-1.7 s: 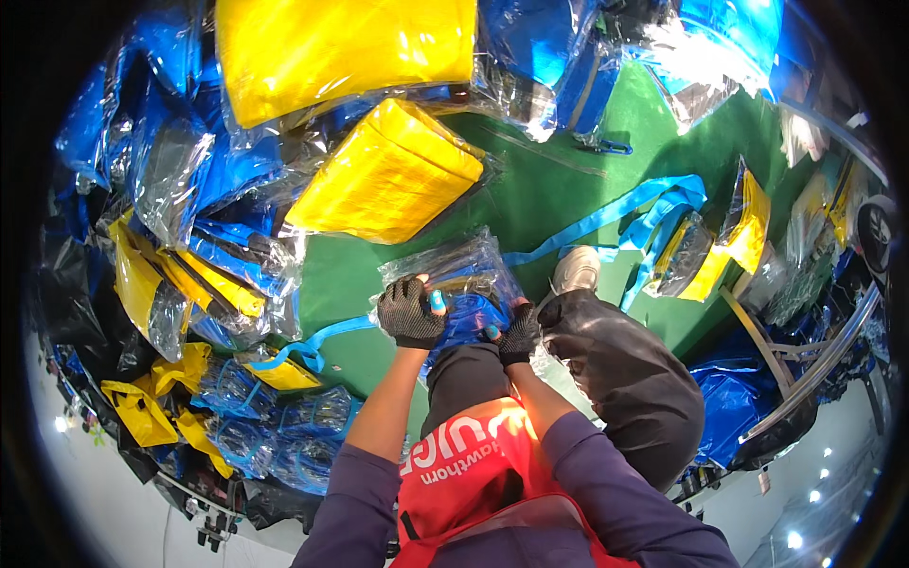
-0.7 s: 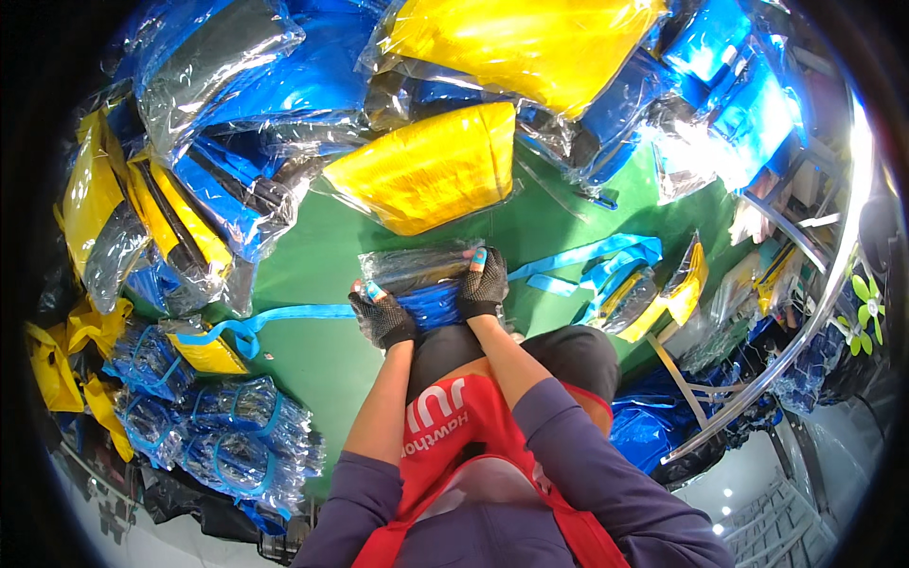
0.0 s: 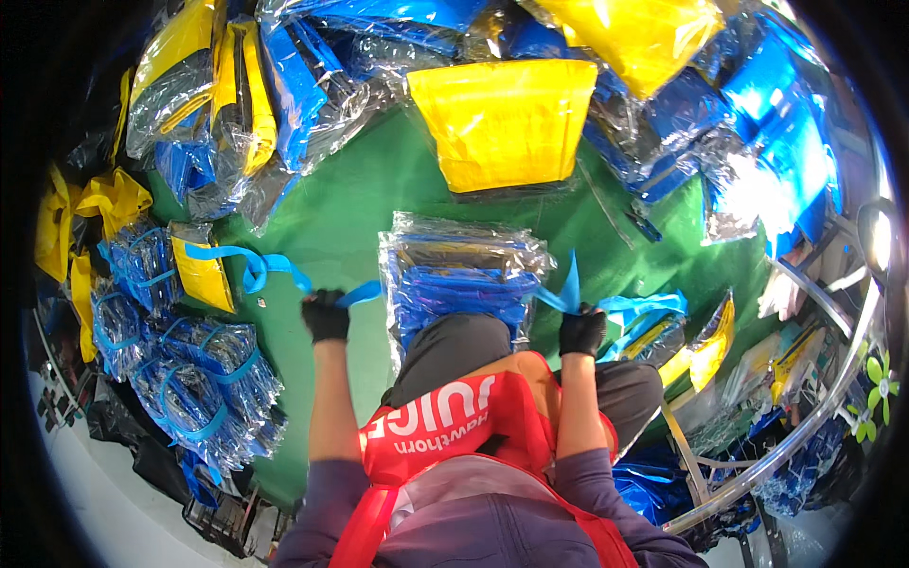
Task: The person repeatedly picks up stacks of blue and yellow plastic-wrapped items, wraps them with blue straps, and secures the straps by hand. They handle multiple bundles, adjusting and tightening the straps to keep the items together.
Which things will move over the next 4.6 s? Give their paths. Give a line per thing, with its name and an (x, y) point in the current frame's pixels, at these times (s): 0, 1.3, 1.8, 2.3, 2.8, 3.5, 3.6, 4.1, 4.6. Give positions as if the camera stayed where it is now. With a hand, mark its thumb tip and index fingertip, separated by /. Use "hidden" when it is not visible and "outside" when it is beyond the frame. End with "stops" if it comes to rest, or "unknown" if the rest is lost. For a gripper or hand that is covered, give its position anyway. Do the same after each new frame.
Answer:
stack of blue plastic-wrapped bags: (462, 281) (462, 281) (462, 281) (462, 281) (462, 281) (462, 281) (462, 281) (462, 281) (467, 302)
long light-blue strap: (551, 298) (493, 336) (460, 345) (468, 326) (484, 313) (500, 319) (495, 314) (486, 257) (502, 293)
left hand: (302, 293)/(314, 278) (447, 422)/(460, 411) (442, 455)/(431, 444) (404, 397)/(403, 374) (448, 401)/(440, 392) (446, 428)/(454, 427) (425, 428)/(423, 417) (425, 380)/(420, 379) (453, 383)/(453, 379)
right hand: (601, 307)/(594, 298) (667, 420)/(669, 409) (567, 342)/(538, 345) (471, 289)/(473, 229) (489, 248)/(507, 229) (466, 225)/(461, 224) (427, 200)/(424, 197) (467, 177)/(469, 156) (523, 227)/(512, 243)

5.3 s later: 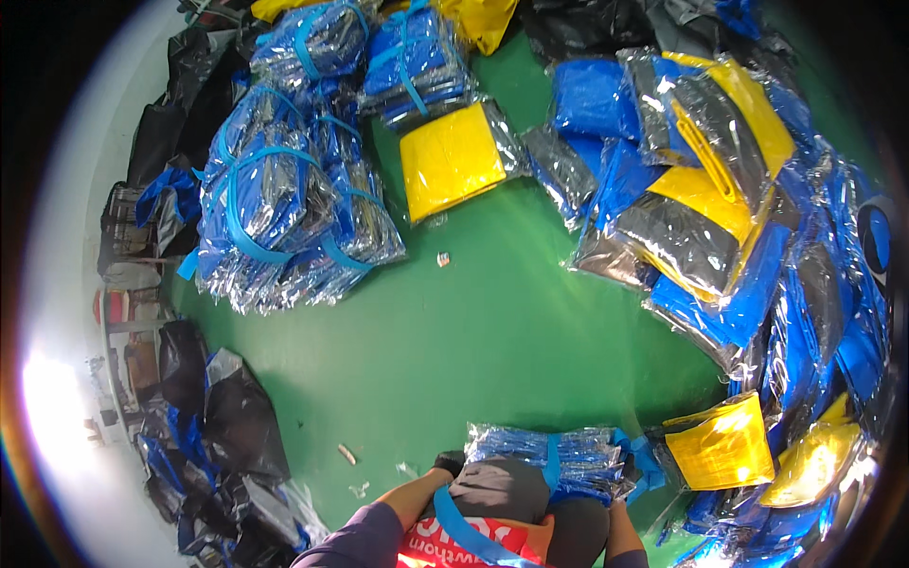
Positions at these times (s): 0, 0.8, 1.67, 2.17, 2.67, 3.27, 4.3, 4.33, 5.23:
stack of blue plastic-wrapped bags: (547, 459) (595, 427) (557, 444) stops
long light-blue strap: (551, 461) (616, 458) (556, 459) (559, 457) (576, 454) (584, 460) (564, 443) (570, 444) (576, 482)
left hand: (463, 462)/(462, 459) (478, 405)/(491, 382) (426, 446)/(420, 444) (413, 449)/(411, 447) (424, 461)/(419, 459) (564, 448)/(562, 443) (581, 418)/(561, 409) (578, 419)/(562, 412) (493, 524)/(497, 512)
right hand: (625, 464)/(631, 463) (693, 474)/(688, 459) (558, 518)/(574, 521) (597, 524)/(586, 531) (604, 526)/(596, 530) (592, 416)/(577, 401) (579, 435)/(581, 434) (580, 439)/(584, 434) (565, 540)/(578, 514)

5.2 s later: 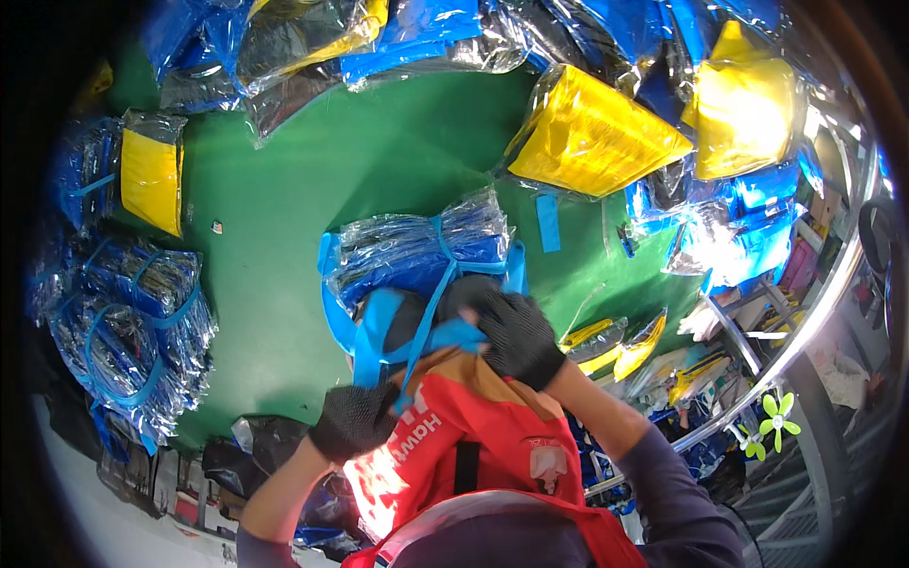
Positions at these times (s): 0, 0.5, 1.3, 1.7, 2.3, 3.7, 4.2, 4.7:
long light-blue strap: (438, 298) (445, 297) (408, 390) (359, 365) (362, 358) (362, 306) (352, 303) (340, 256)
left hand: (390, 400)/(388, 385) (442, 326)/(433, 328) (405, 407)/(411, 393) (325, 316)/(334, 314) (324, 339)/(336, 346) (343, 290)/(350, 289) (329, 282)/(339, 280) (333, 268)/(342, 262)
right hand: (482, 352)/(472, 321) (586, 387)/(589, 369) (459, 417)/(452, 398) (362, 396)/(348, 383) (330, 312)/(334, 300) (328, 307)/(322, 301) (327, 317)/(318, 310) (354, 318)/(351, 313)

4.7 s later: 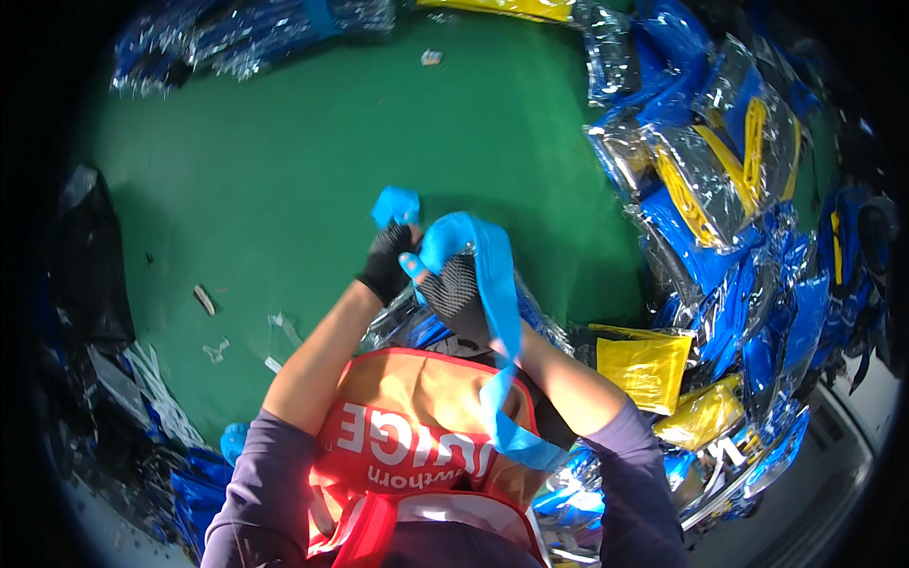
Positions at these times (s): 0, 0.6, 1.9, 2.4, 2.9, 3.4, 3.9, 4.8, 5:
long light-blue strap: (469, 239) (421, 281) (446, 253) (461, 259) (389, 304) (388, 297) (396, 303) (425, 300) (423, 299)
left hand: (414, 225)/(421, 231) (394, 258)/(382, 256) (406, 250)/(410, 258) (423, 238)/(437, 198) (304, 318)/(305, 295) (401, 270)/(415, 261) (394, 281)/(397, 275) (420, 269)/(428, 259) (424, 264)/(428, 256)
right hand: (427, 296)/(432, 290) (433, 286)/(444, 286) (403, 268)/(399, 244) (416, 251)/(418, 254) (424, 278)/(427, 281) (421, 276)/(419, 281) (428, 278)/(432, 271) (433, 253)/(424, 244) (429, 253)/(417, 245)

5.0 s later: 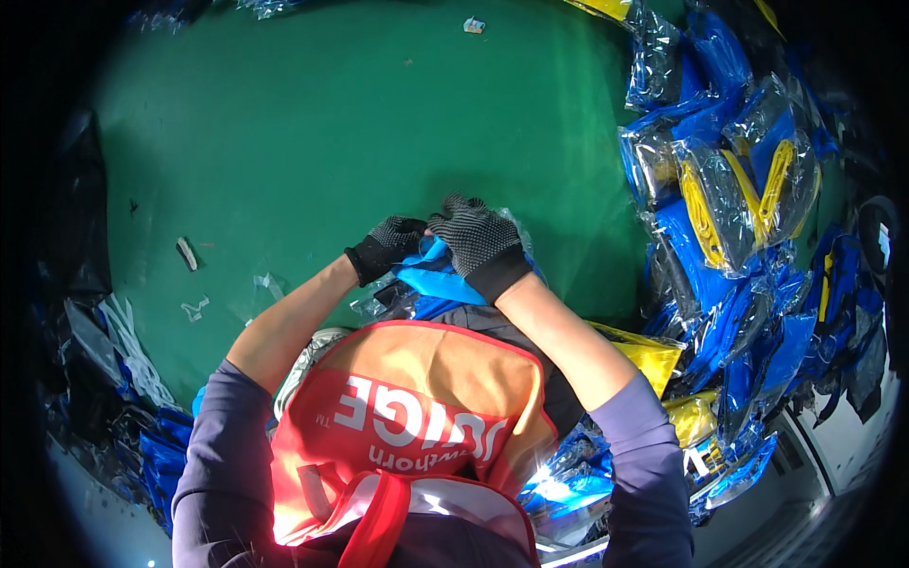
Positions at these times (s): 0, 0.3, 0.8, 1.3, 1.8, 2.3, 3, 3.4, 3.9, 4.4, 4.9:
stack of blue plastic-wrapped bags: (443, 287) (443, 287) (443, 287) (443, 287) (443, 287) (443, 287) (443, 287) (488, 336) (485, 328) stops
long light-blue strap: (432, 277) (435, 273) (432, 277) (429, 268) (414, 282) (402, 220) (381, 261) (450, 309) (450, 309) (382, 219) (363, 208)
small dark scissors: hidden hidden hidden hidden hidden hidden (528, 426) (528, 426) (528, 426) (510, 400) (509, 408)
left hand: (431, 239)/(436, 230) (420, 226)/(434, 210) (423, 219)/(432, 209) (441, 215)/(439, 210) (440, 197)/(433, 190) (394, 201)/(393, 190) (296, 278)/(296, 261) (487, 348)/(519, 321) (481, 311)/(489, 300) (432, 205)/(459, 165) (362, 232)/(356, 225)
right hand: (444, 229)/(431, 218) (449, 232)/(438, 222) (448, 232)/(436, 215) (448, 248)/(447, 247) (415, 251)/(414, 269) (548, 306)/(559, 288) (439, 434)/(445, 421) (512, 362)/(549, 366) (513, 362)/(520, 357) (496, 405)/(502, 409) (498, 407)/(493, 377)

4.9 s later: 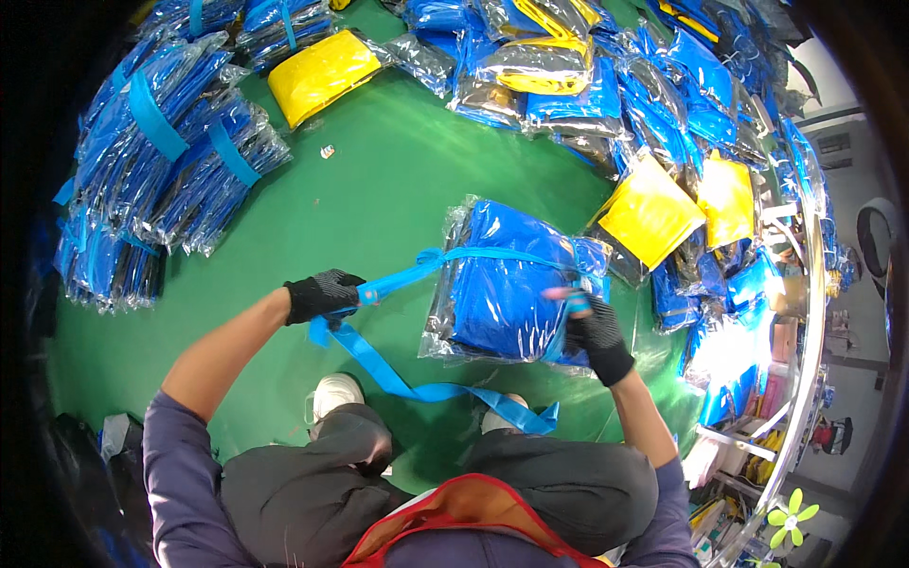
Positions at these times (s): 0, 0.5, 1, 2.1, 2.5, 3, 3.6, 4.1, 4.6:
stack of blue plastic-wrapped bags: (517, 284) (517, 284) (517, 284) (267, 271) hidden (66, 231) hidden hidden hidden
long light-blue strap: (366, 294) (372, 293) (377, 307) (400, 347) (407, 358) (407, 358) (407, 358) (407, 358) (493, 472)
small dark scissors: (574, 291) (395, 299) (390, 278) hidden hidden (363, 179) (635, 373) (578, 468) hidden
left hand: (374, 298)/(372, 308) (359, 272)/(362, 285) (366, 299)/(368, 297) (237, 363)/(257, 333) (78, 446)/(77, 389) (74, 249)/(97, 227) (472, 342)/(486, 311) (577, 326)/(576, 321) (530, 382)/(529, 377)
right hand: (577, 310)/(556, 303) (415, 290)/(405, 320) (399, 289)/(402, 303) (368, 169)/(352, 146) unknown

